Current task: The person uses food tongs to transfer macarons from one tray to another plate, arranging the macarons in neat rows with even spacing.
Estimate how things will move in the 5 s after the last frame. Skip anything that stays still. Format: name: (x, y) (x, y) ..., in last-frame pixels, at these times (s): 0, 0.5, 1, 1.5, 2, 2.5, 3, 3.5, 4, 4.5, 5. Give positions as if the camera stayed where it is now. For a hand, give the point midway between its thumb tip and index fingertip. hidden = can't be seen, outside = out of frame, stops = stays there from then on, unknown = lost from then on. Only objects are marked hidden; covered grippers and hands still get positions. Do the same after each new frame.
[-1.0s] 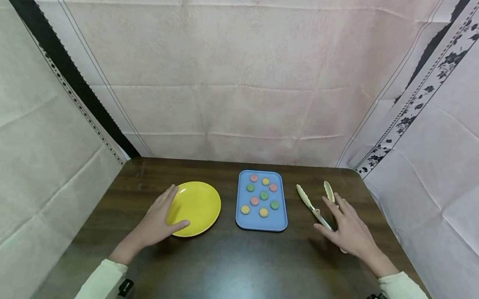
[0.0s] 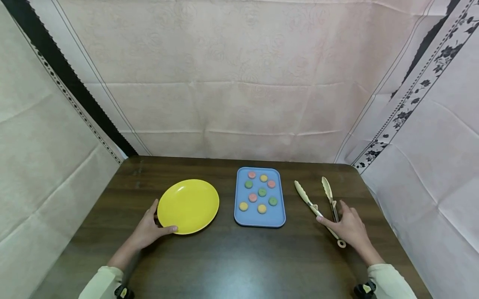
cream and steel food tongs: (323, 209) (324, 209) (324, 208) (327, 203) (327, 199) (313, 200) (301, 208) (295, 211) (294, 212) (288, 201) (261, 188)
yellow macaron: (262, 208) (262, 208) (262, 208) (262, 208) (262, 208) (262, 208) (262, 208) (262, 208) (262, 207) (256, 196) (230, 181)
right hand: (329, 209) (324, 214) (325, 211) (329, 207) (333, 206) (319, 206) (307, 213) (301, 216) (299, 217) (293, 207) (267, 193)

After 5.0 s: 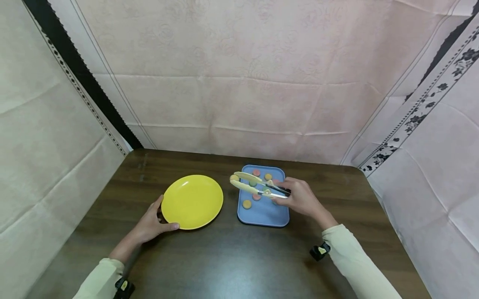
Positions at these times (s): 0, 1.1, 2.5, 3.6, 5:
cream and steel food tongs: (266, 188) (214, 187) (232, 187) (278, 207) (279, 212)
yellow macaron: (234, 179) (186, 185) (184, 189) stops
right hand: (271, 192) (218, 192) (237, 191) (283, 211) (283, 217)

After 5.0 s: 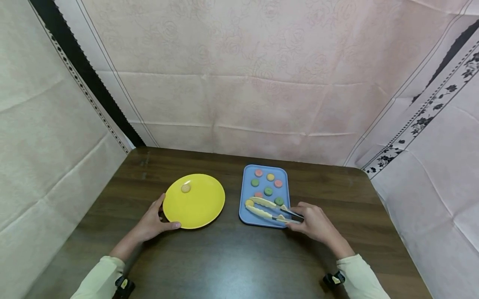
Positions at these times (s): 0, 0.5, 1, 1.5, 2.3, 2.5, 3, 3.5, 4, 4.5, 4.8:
cream and steel food tongs: (281, 213) (277, 204) (255, 189) (233, 184) (224, 191) (224, 191) (240, 188) (276, 190) (302, 200) (309, 204) (310, 205)
yellow macaron: (249, 203) (244, 192) (222, 179) (202, 179) (198, 188) stops
right hand: (285, 218) (281, 209) (259, 194) (237, 190) (228, 196) (229, 196) (244, 193) (280, 196) (307, 206) (316, 209) (317, 211)

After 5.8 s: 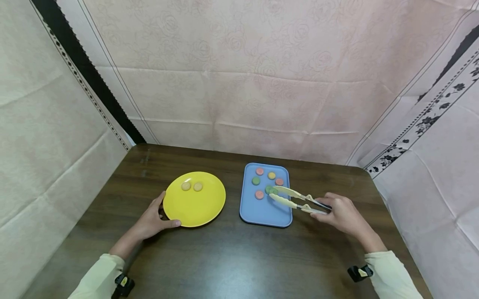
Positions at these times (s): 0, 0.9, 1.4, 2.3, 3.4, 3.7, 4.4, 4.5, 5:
cream and steel food tongs: (306, 203) (257, 188) (241, 186) (241, 187) (293, 198) (299, 200) stops
green macaron: (274, 192) (225, 180) (212, 182) (208, 188) stops
right hand: (311, 209) (262, 193) (246, 192) (245, 192) (298, 204) (304, 207) stops

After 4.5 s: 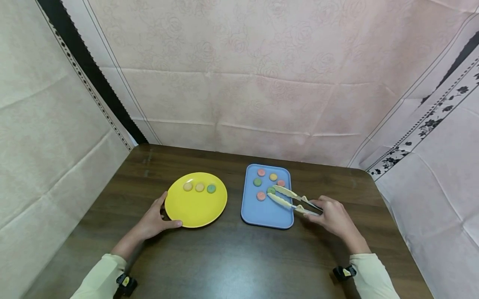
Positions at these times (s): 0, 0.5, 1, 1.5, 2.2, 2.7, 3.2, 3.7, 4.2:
cream and steel food tongs: (301, 203) (301, 203) (297, 200) (279, 194) (236, 192) (216, 197) (215, 199) (224, 196) (259, 192)
green macaron: (271, 190) (271, 190) (267, 185) (247, 180) (204, 186) (187, 193) (185, 197) stops
right hand: (305, 210) (305, 210) (300, 206) (282, 199) (240, 197) (223, 201) (219, 203) (228, 201) (263, 198)

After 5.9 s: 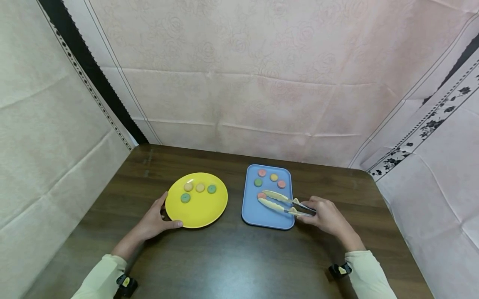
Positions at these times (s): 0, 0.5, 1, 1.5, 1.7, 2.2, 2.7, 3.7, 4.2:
cream and steel food tongs: (293, 205) (290, 201) (264, 191) (240, 192) (236, 194) (229, 199) (229, 199) (300, 190) (311, 191)
pink macaron: (262, 195) (258, 189) (231, 180) (207, 186) (203, 188) (199, 196) (196, 198) stops
right hand: (297, 212) (294, 207) (269, 196) (245, 197) (240, 199) (234, 204) (234, 204) (303, 196) (315, 196)

